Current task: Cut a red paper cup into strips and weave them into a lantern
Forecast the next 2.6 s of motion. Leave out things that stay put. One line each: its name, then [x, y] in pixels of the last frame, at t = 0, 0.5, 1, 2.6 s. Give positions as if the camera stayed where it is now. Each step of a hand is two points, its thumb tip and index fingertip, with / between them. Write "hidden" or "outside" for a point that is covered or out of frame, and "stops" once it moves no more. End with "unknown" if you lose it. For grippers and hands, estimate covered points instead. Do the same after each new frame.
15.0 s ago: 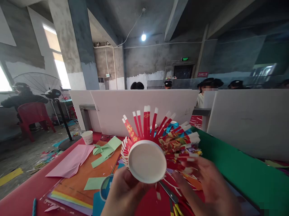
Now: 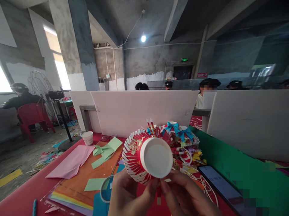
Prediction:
left hand: [161, 179]/[157, 176] [155, 177]/[158, 174] [158, 180]/[159, 180] [163, 175]/[162, 173]

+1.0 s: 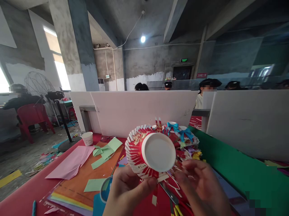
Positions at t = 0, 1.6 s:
left hand: [158, 176]/[159, 176] [163, 171]/[162, 170]
right hand: [179, 169]/[188, 161] [170, 172]/[179, 158]

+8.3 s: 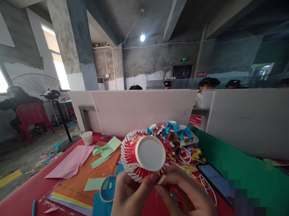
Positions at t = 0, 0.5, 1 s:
left hand: [159, 172]/[154, 173] [158, 173]/[154, 169] [155, 170]/[152, 166]

